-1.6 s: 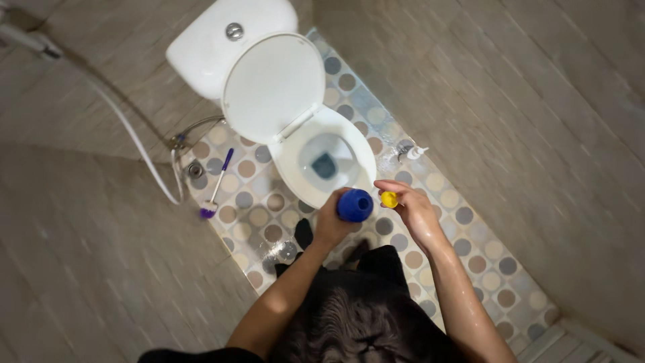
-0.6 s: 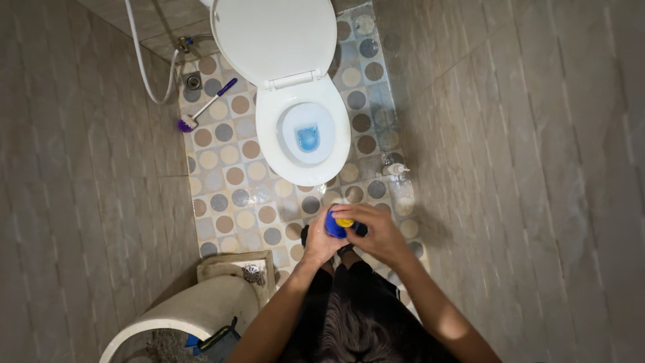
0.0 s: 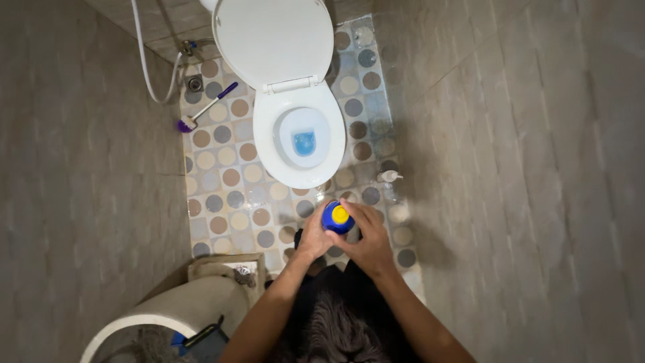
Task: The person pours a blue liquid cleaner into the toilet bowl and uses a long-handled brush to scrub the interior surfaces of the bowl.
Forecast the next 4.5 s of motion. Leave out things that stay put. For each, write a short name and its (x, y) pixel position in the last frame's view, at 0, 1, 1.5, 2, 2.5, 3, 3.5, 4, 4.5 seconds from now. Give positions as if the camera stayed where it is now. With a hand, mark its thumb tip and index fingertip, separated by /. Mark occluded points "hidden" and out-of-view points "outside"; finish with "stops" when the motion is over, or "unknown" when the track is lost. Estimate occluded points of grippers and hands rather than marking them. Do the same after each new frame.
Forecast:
blue cleaner bottle: (337, 218) (368, 217) (382, 201) (391, 209) (384, 203) stops
yellow bottle cap: (341, 215) (395, 207) (398, 207) (398, 215) (391, 208) stops
purple and white toilet brush: (207, 108) (207, 108) (207, 108) (207, 108) (207, 108) (207, 108) (207, 108) (222, 119) (256, 155)
left hand: (346, 233)/(334, 202) (383, 226)/(372, 199) (379, 224)/(362, 194) (293, 261)/(286, 251) (266, 235)/(263, 227) (208, 155)/(197, 144) (200, 131)/(197, 118) (213, 126)/(214, 114) (230, 108)/(235, 102)
right hand: (331, 236)/(342, 202) (394, 224)/(387, 203) (393, 214)/(397, 202) (395, 216)/(406, 215) (333, 201)/(336, 194) (276, 163)/(278, 158) (241, 137)/(240, 132) (246, 122)/(247, 117) (271, 197)/(278, 189)

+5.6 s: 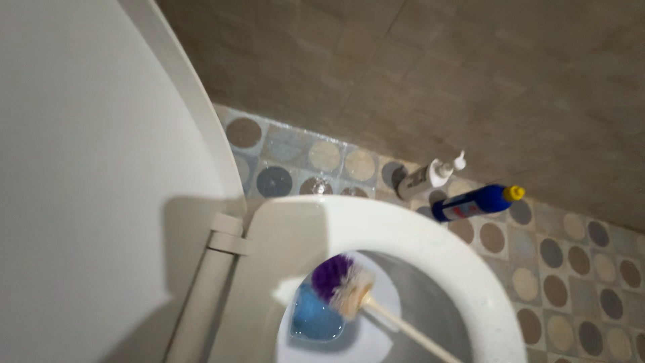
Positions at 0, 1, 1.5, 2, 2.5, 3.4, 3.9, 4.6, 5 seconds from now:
purple and white toilet brush: (403, 326) (346, 356) (359, 358) outside outside outside outside (390, 352) outside
left hand: (167, 323)/(163, 315) outside outside outside unknown
right hand: outside/(417, 339) outside outside/(379, 359) outside outside outside outside outside/(404, 342) outside

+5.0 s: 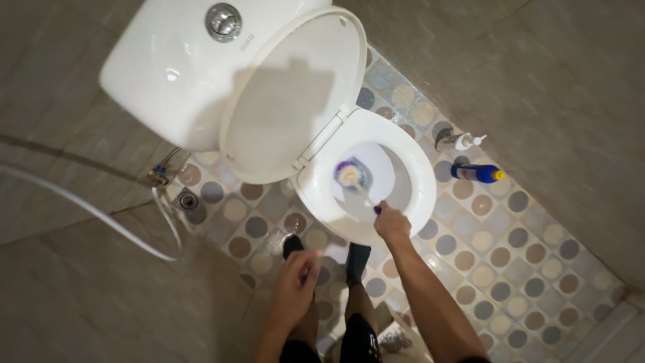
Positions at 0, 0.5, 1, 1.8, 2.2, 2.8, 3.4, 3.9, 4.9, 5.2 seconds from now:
purple and white toilet brush: (366, 196) (369, 195) (360, 191) (367, 192) (362, 188) (384, 206) (366, 198) (357, 232) (277, 187) (303, 218)
left hand: (317, 268)/(318, 254) (313, 266)/(314, 255) (322, 275)/(322, 262) (337, 283)/(338, 267) (324, 287)/(325, 273) (258, 306)/(257, 289) (241, 316)/(237, 301) (216, 329)/(214, 312) (229, 283)/(230, 270) (262, 260)/(257, 251)
right hand: (381, 216)/(382, 210) (383, 214)/(383, 207) (367, 203)/(367, 198) (374, 210)/(371, 202) (374, 210)/(371, 199) (382, 235)/(387, 217) (378, 216)/(377, 200) (383, 271)/(387, 253) (287, 202)/(289, 192) (319, 249)/(322, 236)

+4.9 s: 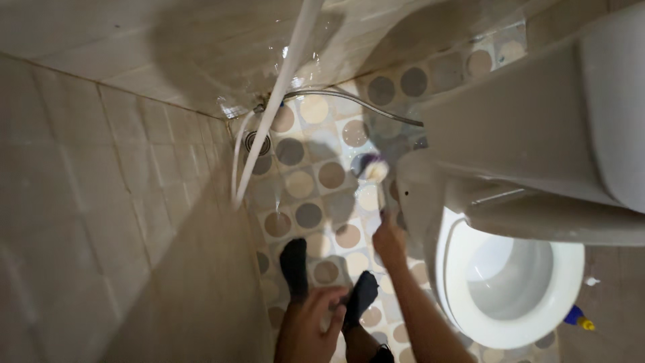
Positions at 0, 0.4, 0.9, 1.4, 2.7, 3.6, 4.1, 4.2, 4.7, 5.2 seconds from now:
purple and white toilet brush: (381, 197) (397, 250) hidden hidden (528, 331) (469, 264) (468, 250) (471, 250) (525, 272) (488, 279)
left hand: (341, 308)/(342, 289) (332, 270)/(329, 256) (323, 235)/(316, 224) (322, 244)/(319, 240) outside outside/(459, 349) outside outside outside outside
right hand: (385, 220)/(389, 209) (405, 298)/(408, 283) unknown

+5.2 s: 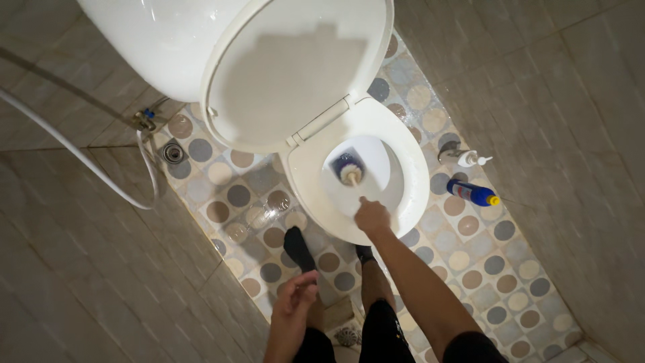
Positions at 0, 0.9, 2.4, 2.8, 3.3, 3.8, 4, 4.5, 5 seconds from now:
purple and white toilet brush: (358, 190) (363, 180) (355, 178) (359, 188) (383, 177) (384, 208) (357, 189) (361, 191) (356, 183)
left hand: (310, 289)/(312, 275) (323, 285)/(326, 271) (302, 287)/(302, 276) (321, 285)/(323, 269) (310, 290)/(312, 276) (315, 289)/(317, 274) (315, 286)/(317, 271) (310, 278)/(311, 265) (322, 276)/(321, 264)
right hand: (365, 206)/(362, 196) (369, 212)/(367, 202) (368, 194)/(367, 190) (383, 216)/(378, 201) (392, 217)/(391, 197) (397, 232)/(394, 212) (374, 215)/(371, 201) (368, 210)/(368, 200) (366, 197)/(368, 194)

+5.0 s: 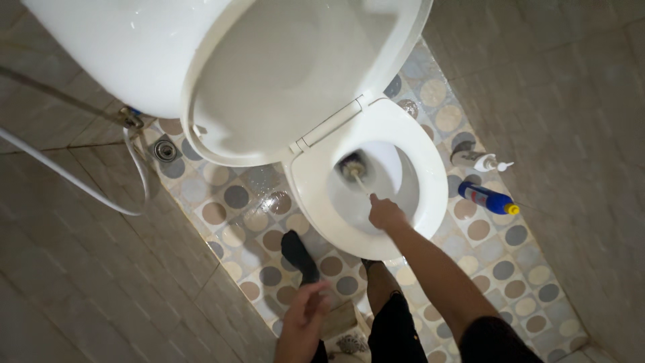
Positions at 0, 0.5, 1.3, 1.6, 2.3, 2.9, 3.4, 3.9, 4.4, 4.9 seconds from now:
purple and white toilet brush: (363, 186) (390, 221) (388, 211) (368, 189) (375, 191) (375, 199) (396, 190) (393, 214) (369, 230) (364, 233)
left hand: (327, 299)/(326, 284) (353, 256)/(350, 251) (337, 278)/(328, 251) (325, 293)/(320, 269) (338, 289)/(334, 267) (345, 295)/(342, 273) (368, 293)/(363, 271) (373, 297)/(367, 271) (323, 288)/(324, 267) (336, 289)/(338, 269)
right hand: (374, 201)/(376, 198) (401, 242)/(397, 228) (400, 241)/(397, 221) (379, 204)/(378, 201) (394, 222)/(387, 211) (388, 220)/(384, 215) (405, 224)/(403, 208) (402, 237)/(401, 225) (378, 253)/(379, 245) (370, 256)/(367, 243)

